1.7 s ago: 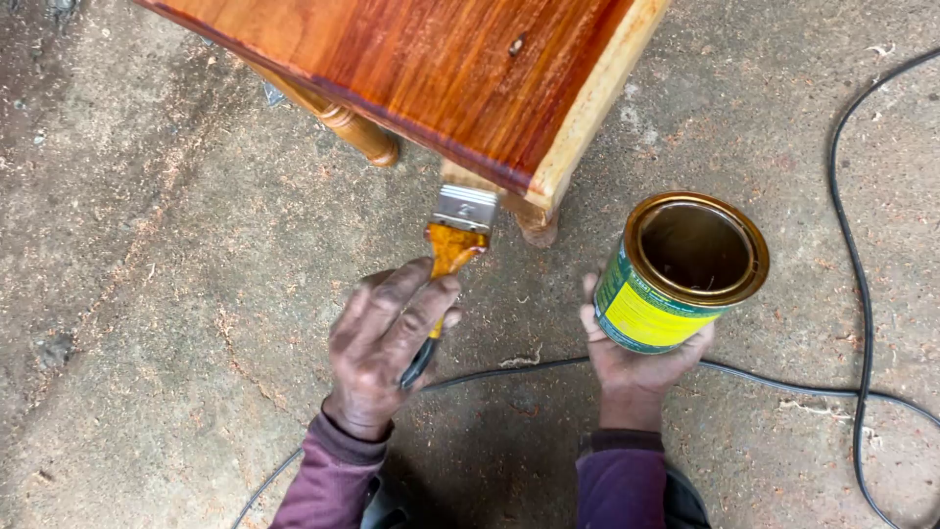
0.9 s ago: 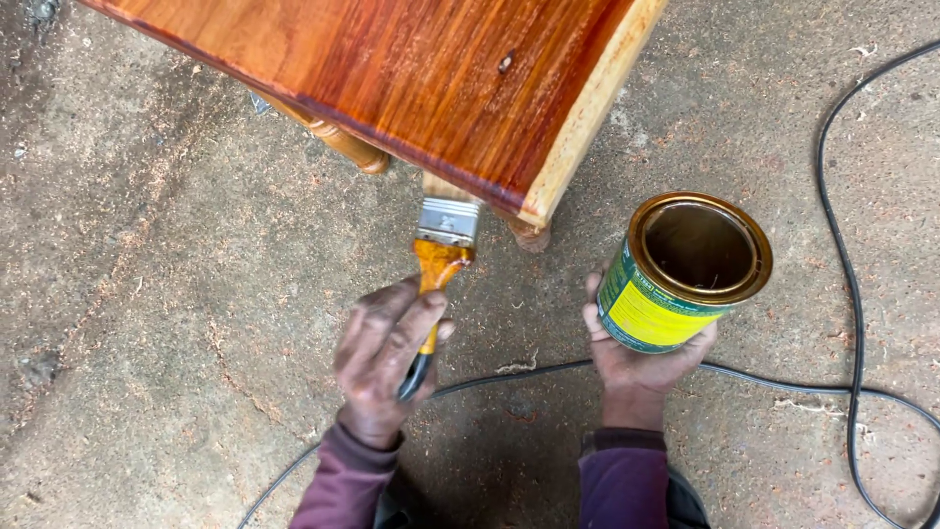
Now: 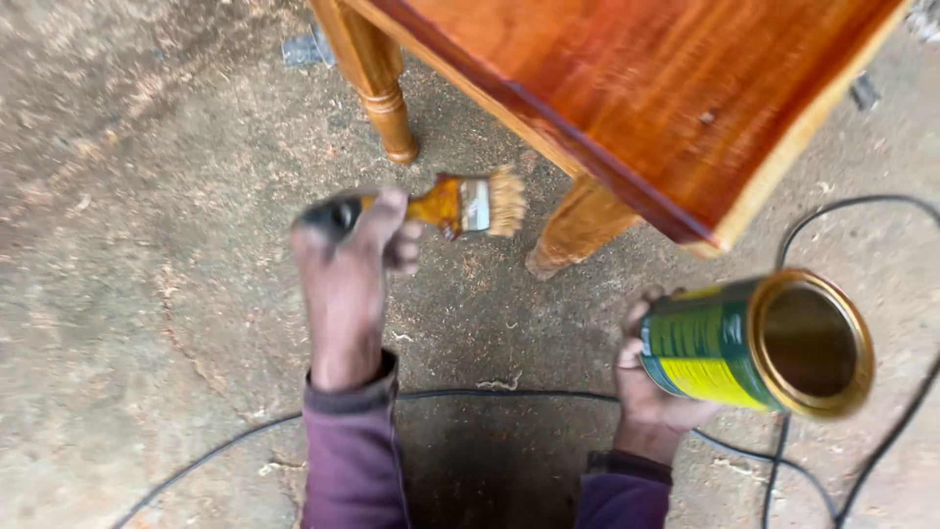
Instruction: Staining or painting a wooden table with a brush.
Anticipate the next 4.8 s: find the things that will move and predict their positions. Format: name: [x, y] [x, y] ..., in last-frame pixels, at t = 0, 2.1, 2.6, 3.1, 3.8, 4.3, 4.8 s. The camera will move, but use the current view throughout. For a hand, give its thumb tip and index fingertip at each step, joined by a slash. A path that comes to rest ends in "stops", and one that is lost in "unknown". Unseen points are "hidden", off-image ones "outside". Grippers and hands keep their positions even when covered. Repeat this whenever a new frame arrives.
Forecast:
paintbrush with orange and black handle: [435, 207] [526, 165] [519, 154] [520, 124] [517, 139] [502, 153] [499, 142]
open green and yellow varnish can: [756, 345] hidden hidden [643, 402] [632, 402] stops
left hand: [388, 193]/[395, 193] [508, 136]/[512, 146] [502, 130]/[508, 139] [498, 114]/[502, 123] [484, 128]/[490, 127] stops

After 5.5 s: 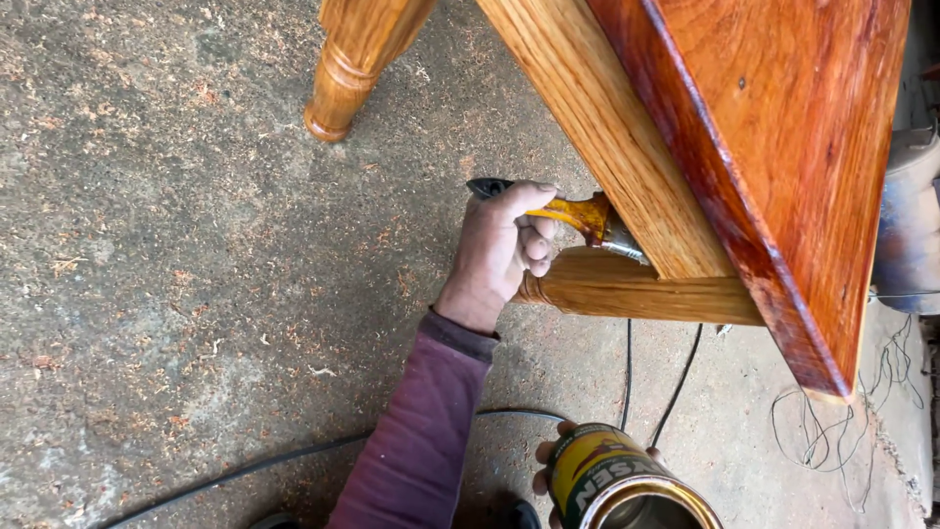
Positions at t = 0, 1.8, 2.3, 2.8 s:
paintbrush with orange and black handle: [580, 216] [492, 224] [500, 218] [494, 230]
open green and yellow varnish can: [624, 483] hidden [637, 464] [625, 461]
left hand: [543, 187]/[543, 204] [482, 192]/[478, 199] [491, 203]/[486, 206] [489, 205]/[475, 207]

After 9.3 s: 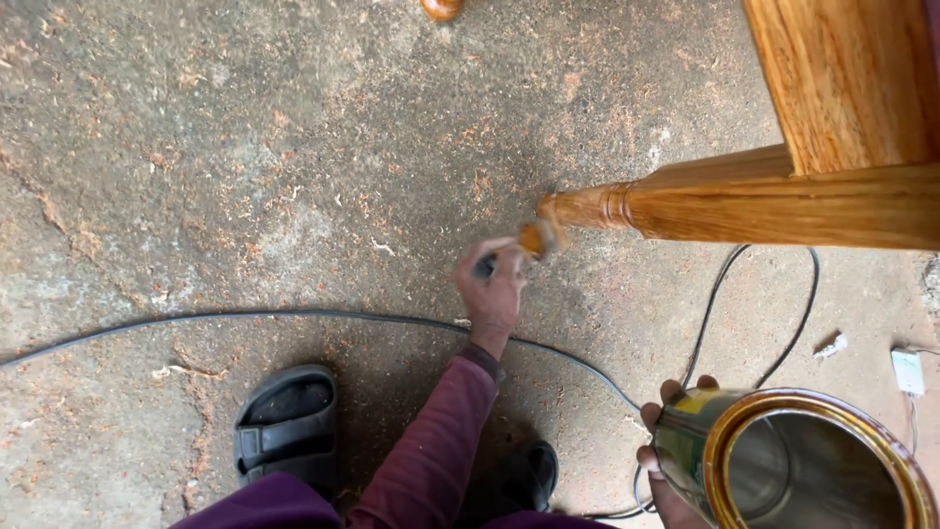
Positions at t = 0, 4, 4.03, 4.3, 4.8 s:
paintbrush with orange and black handle: [529, 241] [578, 176] [578, 186] [552, 207] [563, 227]
open green and yellow varnish can: [786, 463] [771, 445] [774, 445] [794, 455] [820, 463]
left hand: [517, 252]/[517, 247] [561, 163]/[557, 181] [561, 174]/[556, 192] [542, 204]/[541, 216] [561, 239]/[562, 248]
right hand: [742, 428]/[704, 382] [751, 421]/[706, 377] [751, 421]/[706, 377] [758, 434]/[721, 376] [782, 442]/[738, 383]

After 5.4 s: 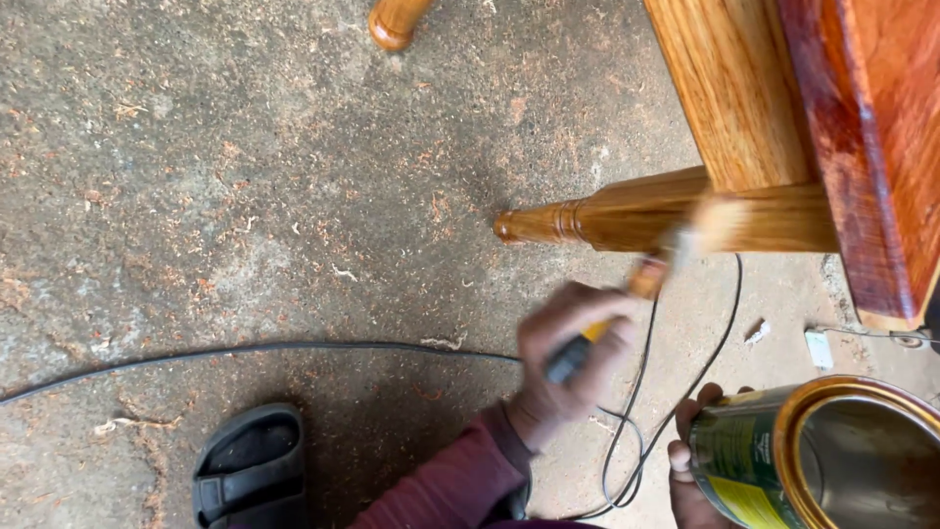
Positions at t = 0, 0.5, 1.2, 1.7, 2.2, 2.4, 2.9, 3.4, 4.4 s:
paintbrush with orange and black handle: [645, 281] [597, 293] [628, 307] [573, 301] [534, 286] [591, 337] [551, 291] [573, 311] [541, 293]
open green and yellow varnish can: [815, 456] [809, 468] [810, 479] [801, 472] [754, 421] [701, 398] [709, 422] stops
left hand: [618, 324]/[623, 304] [592, 320]/[592, 306] [612, 355]/[624, 340] [565, 348]/[552, 326] [525, 329]/[516, 309] [561, 369]/[562, 347] [524, 325]/[519, 311] [543, 342]/[544, 326] [522, 324]/[528, 313]
right hand: [785, 440]/[747, 396] [776, 450]/[752, 408] [787, 463]/[757, 413] [798, 459]/[754, 402] [754, 446]/[731, 372] [711, 434]/[683, 363] [713, 461]/[686, 382] [709, 464]/[684, 387] [714, 457]/[686, 383]

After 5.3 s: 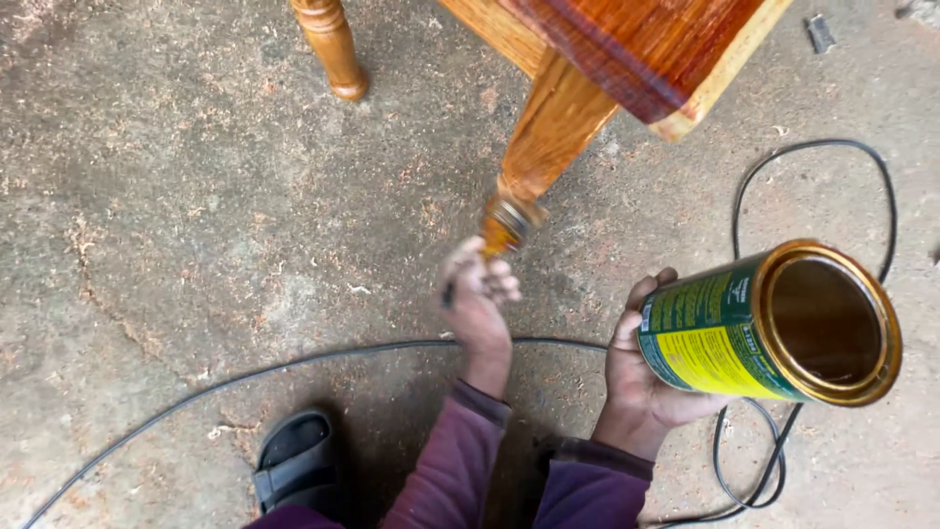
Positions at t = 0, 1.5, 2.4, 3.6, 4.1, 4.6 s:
paintbrush with orange and black handle: [496, 237] [470, 240] [451, 216] [464, 243] [463, 228] [473, 234]
open green and yellow varnish can: [767, 326] [754, 320] [758, 327] [728, 310] [757, 324] [772, 316]
left hand: [465, 262]/[474, 249] [452, 256]/[455, 242] [438, 233]/[441, 216] [447, 267]/[448, 247] [421, 261]/[436, 237] [451, 234]/[457, 235]
right hand: [764, 363]/[711, 294] [760, 366]/[712, 291] [762, 372]/[719, 302] [740, 362]/[671, 289] [757, 376]/[711, 303] [779, 376]/[723, 292]

